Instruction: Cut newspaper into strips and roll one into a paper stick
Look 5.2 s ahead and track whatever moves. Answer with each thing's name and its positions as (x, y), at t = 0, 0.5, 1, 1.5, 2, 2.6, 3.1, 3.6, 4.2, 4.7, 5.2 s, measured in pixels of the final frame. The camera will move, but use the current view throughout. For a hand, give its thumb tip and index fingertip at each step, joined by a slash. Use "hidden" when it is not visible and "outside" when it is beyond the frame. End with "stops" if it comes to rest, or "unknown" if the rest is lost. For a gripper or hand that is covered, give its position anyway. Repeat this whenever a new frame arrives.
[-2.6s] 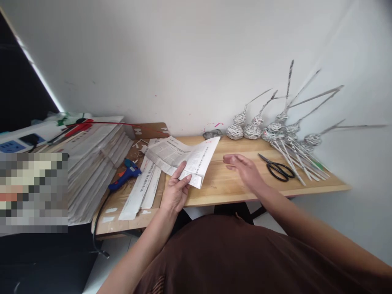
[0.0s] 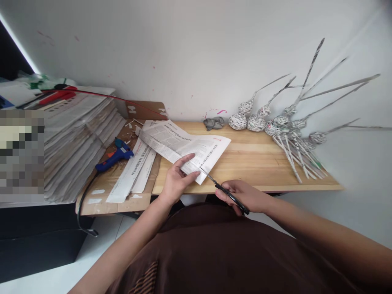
black scissors: hidden (222, 194) (223, 194) (221, 194) (222, 194) (222, 194) (222, 193) (219, 189) (216, 186) stops

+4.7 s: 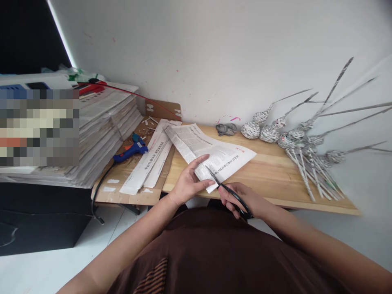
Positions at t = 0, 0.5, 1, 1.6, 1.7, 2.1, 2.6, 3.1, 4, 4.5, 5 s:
black scissors: (230, 193) (228, 192) (227, 192) (238, 197) (238, 197) (238, 199) (237, 200) (235, 198) (242, 200) (241, 202) (239, 197)
wide newspaper sheet: (208, 153) (207, 153) (207, 153) (218, 158) (218, 158) (220, 159) (218, 160) (218, 159) (225, 159) stops
right hand: (218, 188)/(225, 204) (214, 187)/(224, 201) (216, 192)/(226, 201) (226, 192)/(233, 208) (226, 191)/(232, 208) (225, 196)/(234, 209) (224, 197)/(234, 210) (223, 196)/(233, 211) (229, 200)/(240, 208) (229, 203)/(238, 210) (226, 197)/(238, 205)

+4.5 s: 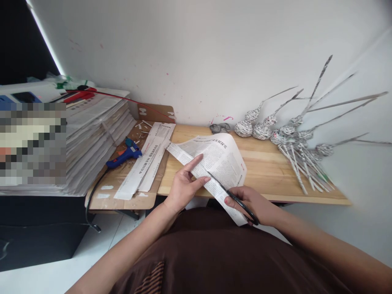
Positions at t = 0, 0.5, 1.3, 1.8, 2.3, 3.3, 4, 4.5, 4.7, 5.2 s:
black scissors: (235, 199) (233, 195) (239, 192) (238, 193) (240, 194) (238, 192) (239, 191) (239, 192) (237, 191) (234, 188)
wide newspaper sheet: (216, 158) (218, 157) (213, 149) (216, 150) (219, 152) (219, 149) (208, 147) (209, 143) (206, 149) (202, 147)
left hand: (210, 178)/(202, 156) (212, 180)/(204, 156) (207, 170)/(198, 148) (210, 174)/(200, 150) (213, 177)/(204, 152) (206, 171)/(197, 148) (207, 173)/(197, 147) (206, 172)/(197, 146) (207, 173)/(197, 147) (210, 175)/(200, 148)
right hand: (223, 201)/(233, 207) (219, 195)/(232, 203) (228, 196)/(240, 200) (226, 196)/(238, 202) (227, 198)/(237, 203) (228, 200)/(242, 199) (227, 197)/(239, 198) (226, 197)/(241, 197) (226, 200)/(242, 197) (221, 193)/(234, 196)

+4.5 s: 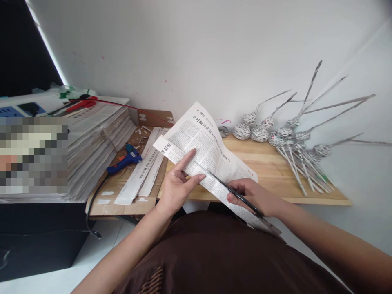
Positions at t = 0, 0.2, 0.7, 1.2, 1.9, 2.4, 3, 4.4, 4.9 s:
black scissors: (237, 194) (235, 193) (232, 191) (233, 192) (230, 192) (228, 190) (228, 190) (226, 188) (224, 187)
wide newspaper sheet: (206, 147) (203, 153) (200, 151) (198, 151) (201, 153) (203, 158) (207, 164) (213, 169) (213, 169)
right hand: (224, 200)/(239, 200) (225, 203)/(240, 200) (219, 197)/(232, 198) (222, 201)/(238, 198) (218, 198)/(234, 198) (215, 196)/(228, 198) (215, 197)/(231, 197) (213, 194)/(225, 195) (211, 192)/(226, 193)

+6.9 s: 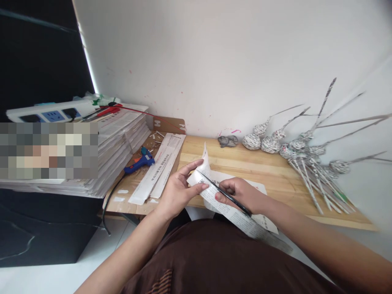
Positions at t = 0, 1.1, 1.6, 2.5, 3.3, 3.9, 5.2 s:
black scissors: (225, 194) (255, 180) (259, 186) (269, 168) (279, 170) (279, 170) (259, 213)
wide newspaper sheet: (224, 177) (225, 192) (224, 193) (230, 163) stops
narrow newspaper strip: hidden (222, 214) (221, 218) (223, 210) (219, 175) (206, 167) (198, 155)
left hand: (208, 185)/(203, 161) (184, 190)/(178, 169) (183, 196)/(180, 173) (188, 184)/(182, 169) (165, 150)/(174, 150) (207, 164)/(210, 165) (203, 157)/(206, 158)
right hand: (214, 200)/(230, 199) (249, 182)/(261, 189) (252, 189)/(262, 194) (272, 169)/(273, 169) (240, 190)/(239, 199) (221, 190)/(222, 199) (263, 208)/(243, 224)

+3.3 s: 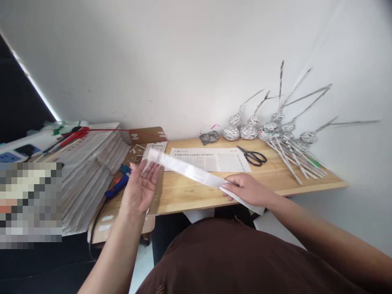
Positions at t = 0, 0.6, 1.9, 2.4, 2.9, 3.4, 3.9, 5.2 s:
black scissors: (252, 156) (252, 156) (236, 203) (229, 207) (227, 202) (227, 203) (226, 205) (229, 207)
narrow newspaper strip: (201, 175) (188, 170) (174, 161) (175, 163) (178, 167) (180, 168) (182, 168) (190, 177)
left hand: (140, 164)/(151, 162) (189, 166)/(192, 166) (179, 162)/(183, 162) (181, 164)/(184, 164) (194, 175)/(193, 173) (202, 181)/(198, 176) (197, 178)/(195, 175) (200, 181)/(200, 181)
right hand: (222, 184)/(224, 192) (206, 189)/(209, 196) (234, 200)/(225, 217) (219, 203)/(218, 219) (221, 187)/(213, 214) (225, 184)/(214, 214) (217, 196)/(225, 218) (220, 191)/(217, 219)

